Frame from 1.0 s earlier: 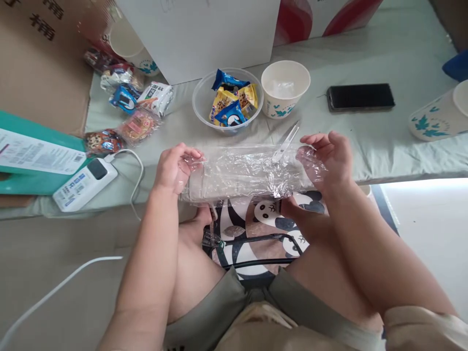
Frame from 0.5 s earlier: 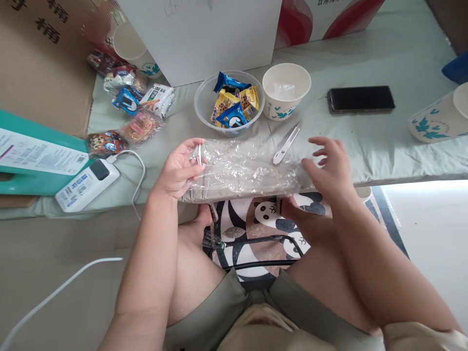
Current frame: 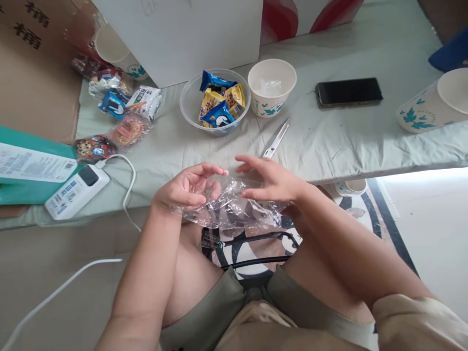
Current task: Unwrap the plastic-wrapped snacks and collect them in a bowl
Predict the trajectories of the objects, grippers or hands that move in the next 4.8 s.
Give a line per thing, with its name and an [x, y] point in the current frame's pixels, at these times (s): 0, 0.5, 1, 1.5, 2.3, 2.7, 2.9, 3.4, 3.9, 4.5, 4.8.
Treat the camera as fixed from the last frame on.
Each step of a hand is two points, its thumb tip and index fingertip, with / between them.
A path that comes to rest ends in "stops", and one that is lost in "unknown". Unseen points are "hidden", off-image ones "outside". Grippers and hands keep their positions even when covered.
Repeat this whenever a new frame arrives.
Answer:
clear plastic wrap: [234, 203] [236, 166] [240, 157] [240, 176] [240, 167] [238, 171] [237, 177] [236, 160] [241, 171] [259, 72] [260, 88]
left hand: [208, 203]/[220, 175] [175, 142]/[219, 149] [228, 169]/[229, 159] [223, 171]/[222, 171] [229, 171]/[222, 161] [222, 167]/[218, 163] [210, 159]/[215, 170] [213, 160]/[204, 154] [239, 172]/[243, 171] [202, 148]/[207, 156] [183, 143]/[189, 154]
right hand: [237, 199]/[230, 161] [249, 175]/[254, 177] [254, 166]/[247, 155] [261, 168]/[260, 172] [255, 159]/[260, 141] [254, 160]/[257, 161] [265, 158]/[259, 167] [250, 171]/[258, 172] [242, 180]/[247, 164] [276, 78]/[276, 78] [254, 62]/[262, 84]

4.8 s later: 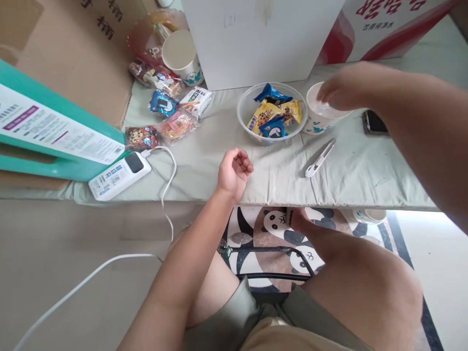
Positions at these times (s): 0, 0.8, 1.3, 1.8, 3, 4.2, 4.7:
clear plastic wrap: [196, 101] [196, 101] [196, 101] [196, 101] [299, 173] [273, 167] [275, 181]
white utility knife: [320, 159] [320, 159] [320, 159] [320, 159] [320, 159] [346, 163] [387, 151]
red and white snack packet: hidden hidden hidden hidden [289, 181] [285, 165] [288, 179]
left hand: [238, 145]/[243, 157] [235, 148]/[237, 160] [230, 145]/[233, 157] [202, 143]/[210, 158] [280, 174]/[287, 164] [287, 163]/[275, 147] [292, 169]/[285, 161]
right hand: [322, 80]/[323, 102] [202, 256]/[192, 230] [166, 323]/[164, 278] [201, 135]/[185, 126] [301, 188]/[298, 175] [342, 173]/[341, 153] [364, 153]/[345, 158]

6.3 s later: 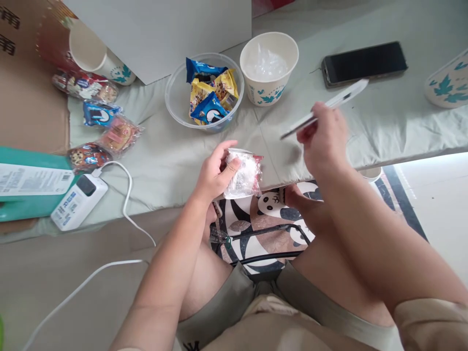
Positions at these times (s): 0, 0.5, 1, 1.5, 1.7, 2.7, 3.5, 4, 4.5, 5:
clear plastic wrap: [243, 174] [239, 152] [242, 161] [256, 158] [254, 158] [227, 160] [223, 176] [236, 178] [234, 185] [221, 193]
white utility knife: [327, 108] [283, 129] [290, 126] stops
red and white snack packet: [244, 173] [240, 151] [241, 158] [248, 158] [246, 158] [247, 157] [242, 165] [242, 165] [239, 165] [240, 157]
left hand: [241, 160]/[238, 145] [226, 147]/[216, 150] [239, 158]/[237, 147] [243, 164]/[240, 152] [234, 157]/[234, 155] [194, 147]/[198, 147] [199, 189]/[203, 206] [217, 199]/[191, 217] [216, 179]/[211, 190] [201, 176]/[193, 182]
right hand: [314, 100]/[311, 115] [287, 134]/[280, 129] [262, 161]/[245, 164] [284, 149]/[278, 156] [286, 147]/[280, 153] [272, 141]/[265, 142] [261, 190]/[259, 186] [288, 169]/[284, 156] [254, 177]/[246, 181] [252, 176]/[237, 147]

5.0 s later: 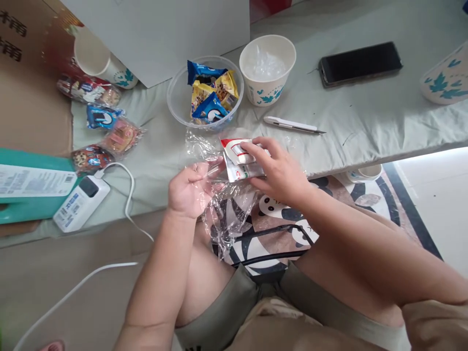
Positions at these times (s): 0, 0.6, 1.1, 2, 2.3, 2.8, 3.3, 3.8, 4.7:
clear plastic wrap: [223, 190] [230, 188] [230, 188] [233, 181] [239, 177] [232, 182] [238, 181] [243, 180] [232, 176]
red and white snack packet: [241, 155] [242, 153] [245, 146] [289, 106] [182, 92] [176, 97] stops
white snack packet with orange sticks pictured: [244, 173] [242, 169] [247, 160] [318, 100] [193, 75] [209, 43] [198, 78] [207, 84] [214, 87]
left hand: [203, 173]/[196, 180] [226, 171]/[214, 158] [215, 189]/[210, 156] [204, 172]/[194, 152] [204, 168]/[193, 153] [202, 171]/[192, 155] [204, 172]/[197, 153] [208, 170]/[200, 152] [202, 146]/[207, 155]
right hand: [253, 175]/[238, 146] [249, 171]/[240, 147] [253, 164]/[245, 138] [314, 90]/[291, 98] [196, 47]/[207, 87] [214, 10]/[201, 6] [205, 87]/[186, 64] [212, 92]/[210, 86] [262, 155]/[260, 152]

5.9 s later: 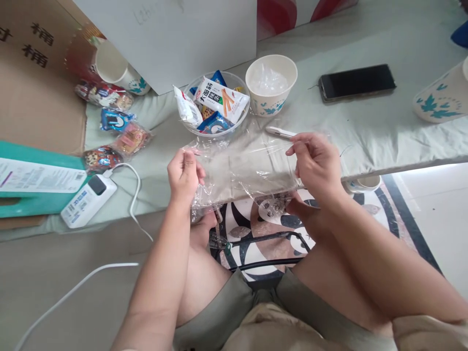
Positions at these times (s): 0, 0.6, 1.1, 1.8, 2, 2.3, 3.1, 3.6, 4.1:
clear plastic wrap: [244, 171] [251, 164] [240, 175] [248, 174] [250, 172] [248, 175] [242, 174] [239, 196] [243, 156]
left hand: [191, 143]/[198, 156] [205, 166]/[198, 165] [196, 157]/[193, 155] [199, 163]/[194, 165] [197, 161]/[189, 165] [194, 159]/[178, 167] [198, 162]/[193, 161] [206, 183]/[208, 155] [198, 164]/[233, 150]
right hand: [291, 141]/[287, 144] [325, 125]/[313, 132] [294, 142]/[292, 147] [300, 157]/[299, 161] [310, 146]/[308, 143] [285, 153]/[289, 156] [287, 151]/[293, 148] [289, 153]/[289, 145] [262, 166]/[270, 165]

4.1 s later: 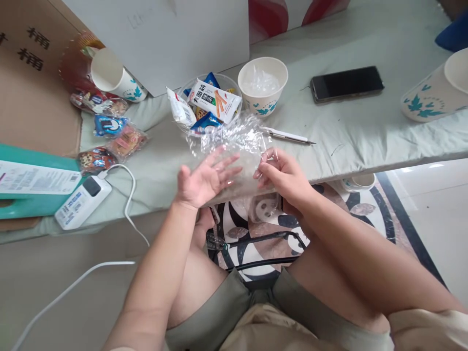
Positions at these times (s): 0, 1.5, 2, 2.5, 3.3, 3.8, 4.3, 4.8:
clear plastic wrap: [235, 156] [232, 174] [235, 177] [241, 167] [226, 107] [253, 92] [274, 80] [268, 80]
left hand: [189, 163]/[226, 150] [224, 177]/[224, 172] [210, 167]/[208, 173] [229, 173]/[222, 160] [228, 110]/[218, 120] unknown
right hand: [254, 165]/[262, 164] [246, 179]/[248, 179] [260, 162]/[256, 171] [246, 176]/[256, 177] [247, 163]/[241, 159] [278, 125]/[273, 124] [288, 113]/[286, 110] [273, 131]/[269, 123]

